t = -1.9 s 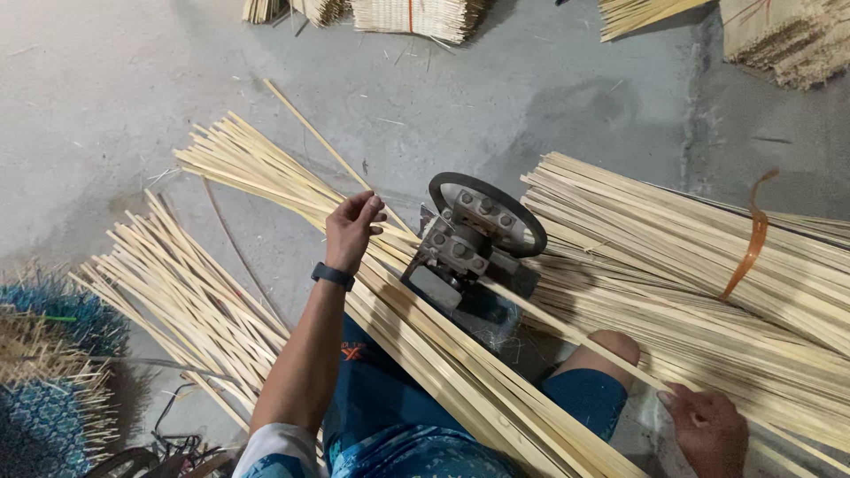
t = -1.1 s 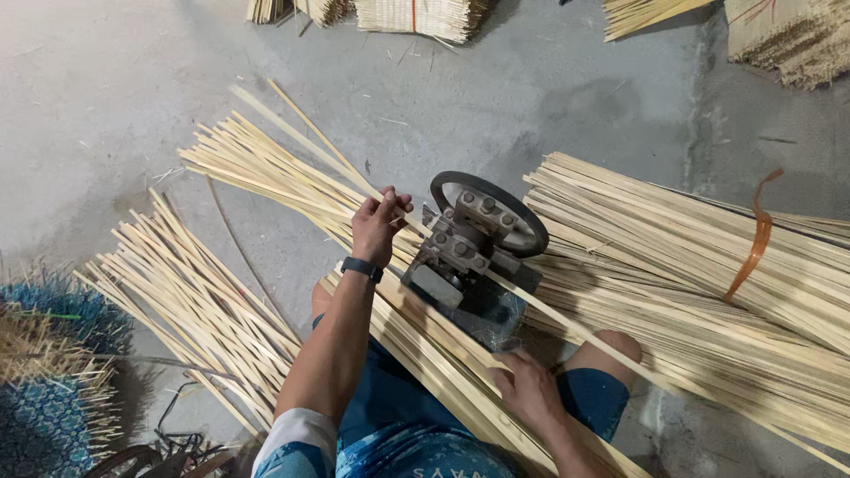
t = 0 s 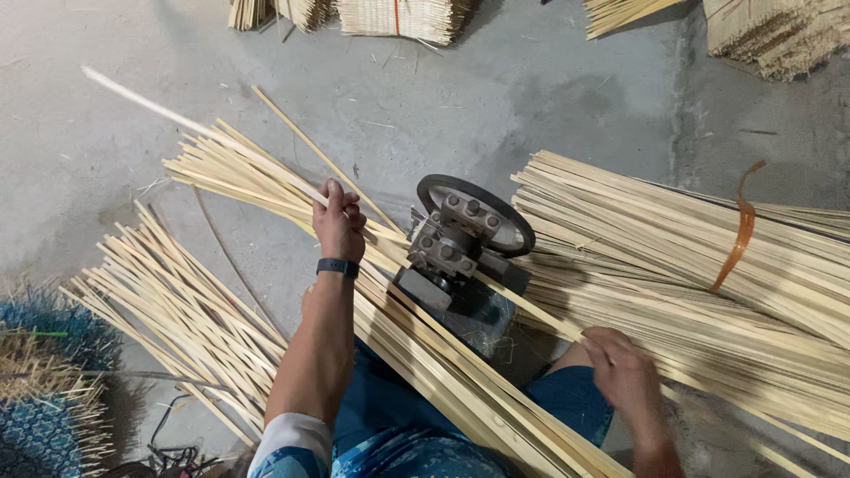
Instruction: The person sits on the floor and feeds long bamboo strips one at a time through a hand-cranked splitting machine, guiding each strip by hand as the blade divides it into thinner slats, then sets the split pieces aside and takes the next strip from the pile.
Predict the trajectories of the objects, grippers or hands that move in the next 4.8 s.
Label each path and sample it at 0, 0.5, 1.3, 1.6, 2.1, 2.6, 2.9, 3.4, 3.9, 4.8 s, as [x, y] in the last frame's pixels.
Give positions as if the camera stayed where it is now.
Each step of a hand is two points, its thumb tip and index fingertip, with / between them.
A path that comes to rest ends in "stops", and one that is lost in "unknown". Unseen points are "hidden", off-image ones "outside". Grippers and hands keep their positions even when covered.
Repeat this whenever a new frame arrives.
bunch of split bamboo slats: hidden hidden [230, 146] [282, 146] [320, 154] [320, 146] [285, 151] [265, 160] [264, 161] [251, 150]
long bamboo strip: [624, 361] [510, 286] [243, 139] hidden hidden hidden hidden hidden hidden hidden
long bamboo strip: hidden hidden [617, 408] [649, 379] [545, 313] [288, 152] [204, 143] hidden hidden hidden
long bamboo strip: hidden hidden hidden hidden hidden [642, 398] [648, 374] [629, 369] [525, 296] hidden
left hand: [331, 179]/[334, 181] [365, 190]/[365, 191] [301, 166]/[311, 159] [336, 181]/[342, 197] [365, 191]/[373, 196] [362, 186]/[371, 190] [327, 178]/[340, 182] [295, 176]/[316, 179] [326, 178]/[319, 179] [293, 173]/[305, 171]
right hand: [589, 348]/[587, 337] [501, 385]/[504, 381] [620, 404]/[621, 395] [665, 388]/[676, 391] [506, 387]/[506, 362] [637, 407]/[639, 398] [643, 381]/[653, 368] [623, 379]/[638, 371] [494, 387]/[498, 378] [671, 404]/[671, 395]

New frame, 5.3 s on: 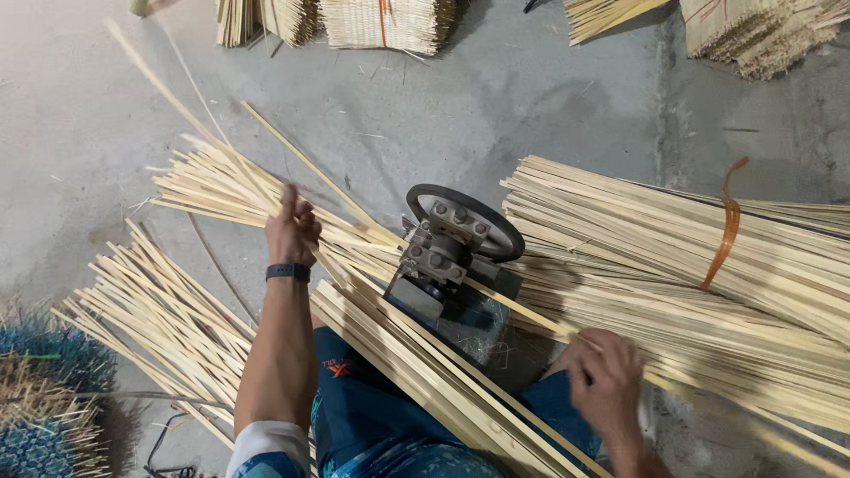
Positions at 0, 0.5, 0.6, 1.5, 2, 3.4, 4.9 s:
bunch of split bamboo slats: [246, 173] [303, 162] [302, 159] [262, 162] [309, 155] stops
long bamboo strip: [584, 341] [345, 205] [289, 172] hidden hidden hidden hidden
long bamboo strip: hidden [517, 386] [556, 392] [563, 321] [305, 175] hidden hidden
long bamboo strip: hidden hidden hidden hidden [569, 383] [271, 154] hidden
long bamboo strip: hidden hidden hidden hidden hidden [570, 386] [279, 156]
left hand: [288, 181]/[293, 193] [351, 197]/[350, 198] [351, 198]/[352, 201] [336, 202]/[335, 206] [351, 194]/[362, 200] [355, 196]/[360, 203] [362, 198]/[364, 200]
right hand: [565, 358]/[567, 342] [515, 389]/[517, 389] [550, 390]/[546, 386] [500, 366]/[503, 350] [577, 384]/[568, 378] [562, 389]/[564, 377] [489, 404]/[496, 398]

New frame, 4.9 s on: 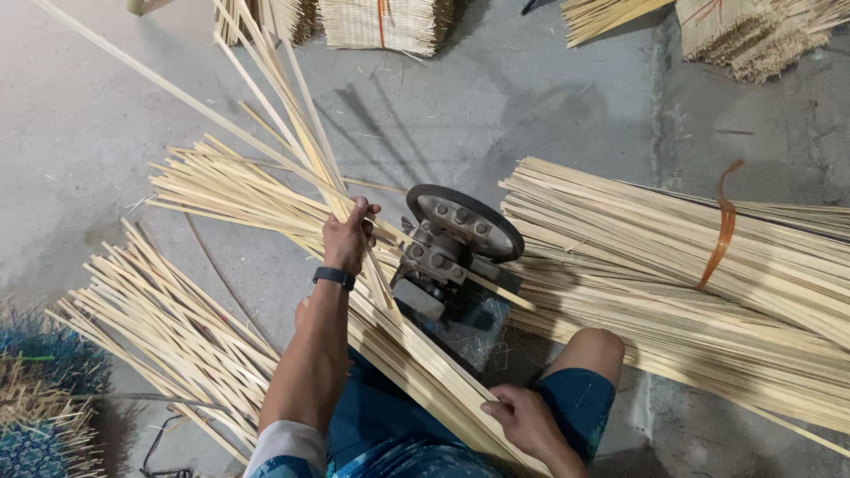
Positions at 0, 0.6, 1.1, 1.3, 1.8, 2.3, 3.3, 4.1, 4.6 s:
bunch of split bamboo slats: [313, 157] [288, 163] [298, 163] [298, 163] [311, 173] [316, 162] [309, 162] [308, 160] [278, 171]
long bamboo strip: hidden [648, 400] [646, 384] [613, 361] [474, 276] [211, 125] hidden hidden hidden
long bamboo strip: hidden hidden hidden hidden hidden [633, 397] [561, 332] [212, 135] hidden
long bamboo strip: hidden hidden hidden hidden hidden hidden hidden [649, 383] [611, 359]
left hand: [362, 199]/[364, 201] [319, 186]/[334, 193] [342, 199]/[340, 209] [357, 204]/[354, 206] [357, 201]/[358, 208] [358, 199]/[359, 207] [359, 204]/[357, 210] [348, 194]/[350, 203] [319, 192]/[320, 206]
right hand: [488, 404]/[495, 398] [664, 403]/[663, 395] [658, 390]/[658, 386] [608, 369]/[609, 352] [495, 380]/[494, 372] [631, 399]/[633, 394] [504, 375]/[505, 362] [651, 389]/[654, 378] [604, 365]/[607, 353]

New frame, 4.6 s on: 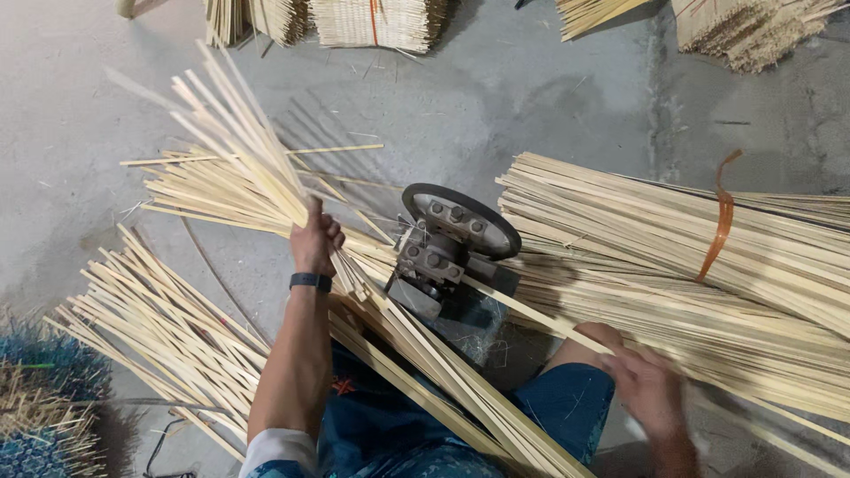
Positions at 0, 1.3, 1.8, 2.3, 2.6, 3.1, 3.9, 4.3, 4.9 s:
bunch of split bamboo slats: [272, 173] [302, 169] [271, 172] [307, 173] [310, 169] [317, 172] [286, 181] [308, 169] [286, 171]
long bamboo strip: [611, 353] [206, 157] hidden hidden hidden hidden hidden hidden hidden
long bamboo strip: hidden hidden [638, 384] [612, 354] [509, 295] [298, 176] hidden hidden hidden
long bamboo strip: hidden hidden hidden hidden hidden [627, 384] [585, 338] [345, 207] [211, 160]
left hand: [313, 192]/[316, 207] [343, 200]/[345, 205] [308, 195]/[318, 197] [360, 217]/[347, 207] [360, 212]/[351, 206] [358, 207]/[358, 204] [326, 206]/[329, 211] [353, 203]/[351, 201] [319, 196]/[328, 197]
right hand: [605, 360]/[607, 348] [500, 375]/[502, 363] [648, 388]/[653, 387] [619, 358]/[618, 352] [517, 369]/[518, 362] [616, 382]/[620, 372] [547, 363]/[548, 350] [527, 383]/[524, 381] [709, 402]/[702, 398]

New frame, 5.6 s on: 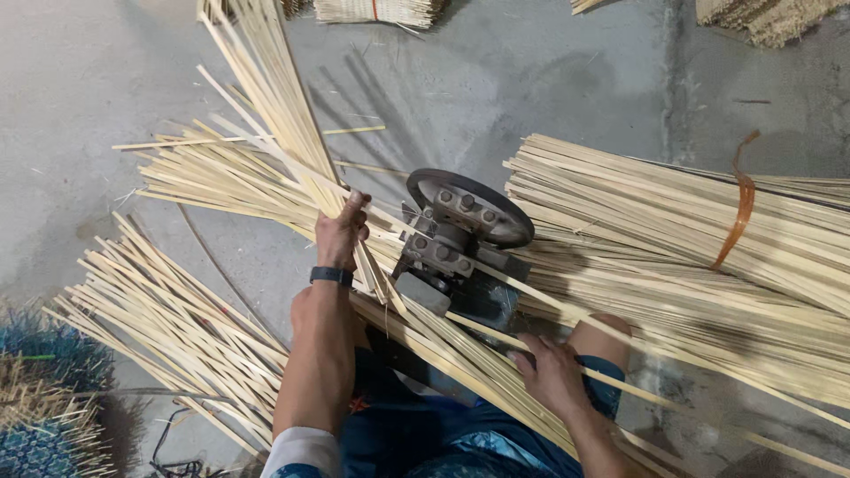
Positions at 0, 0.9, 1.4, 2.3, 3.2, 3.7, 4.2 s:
bunch of split bamboo slats: [305, 153] [279, 155] [307, 163] [283, 162] [305, 154] [285, 159] [285, 172]
long bamboo strip: [631, 390] [617, 344] [491, 273] hidden hidden hidden hidden
long bamboo strip: hidden hidden hidden [644, 358] [259, 151] hidden hidden
long bamboo strip: hidden hidden hidden hidden hidden [625, 384] [645, 357]
left hand: [358, 193]/[356, 194] [313, 188]/[326, 191] [359, 193]/[357, 193] [323, 190]/[327, 195] [355, 193]/[346, 188] [319, 186]/[324, 191] [322, 190]/[325, 195]
right hand: [515, 356]/[520, 337] [630, 357]/[627, 349] [520, 369]/[519, 364] [672, 378]/[676, 369] [540, 373]/[542, 366] [634, 395]/[631, 386] [659, 363]/[671, 369]

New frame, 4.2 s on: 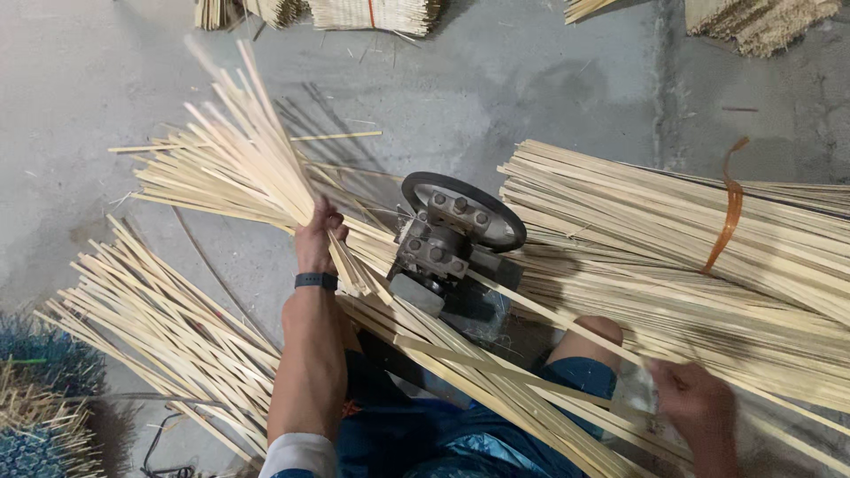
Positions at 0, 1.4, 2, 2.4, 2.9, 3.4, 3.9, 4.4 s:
bunch of split bamboo slats: [282, 175] [271, 162] [299, 161] [293, 161] [269, 180] [276, 162] [288, 160] [293, 186]
long bamboo strip: hidden [594, 336] [309, 185] [204, 137] hidden hidden hidden hidden
long bamboo strip: hidden hidden hidden [642, 381] [606, 345] [405, 232] [209, 143] hidden
long bamboo strip: hidden hidden hidden hidden hidden hidden [658, 378] [601, 337]
left hand: [318, 194]/[321, 198] [310, 189]/[315, 198] [346, 195]/[346, 195] [339, 197]/[335, 194] [305, 189]/[312, 197] [335, 193]/[327, 187] [334, 189]/[333, 188] [327, 197]/[326, 196]
right hand: [651, 365]/[663, 371] [520, 340]/[520, 323] [516, 370]/[517, 368] [653, 390]/[662, 387] [598, 350]/[600, 334] [520, 371]/[520, 370] [686, 388]/[688, 379] [554, 341]/[556, 331]

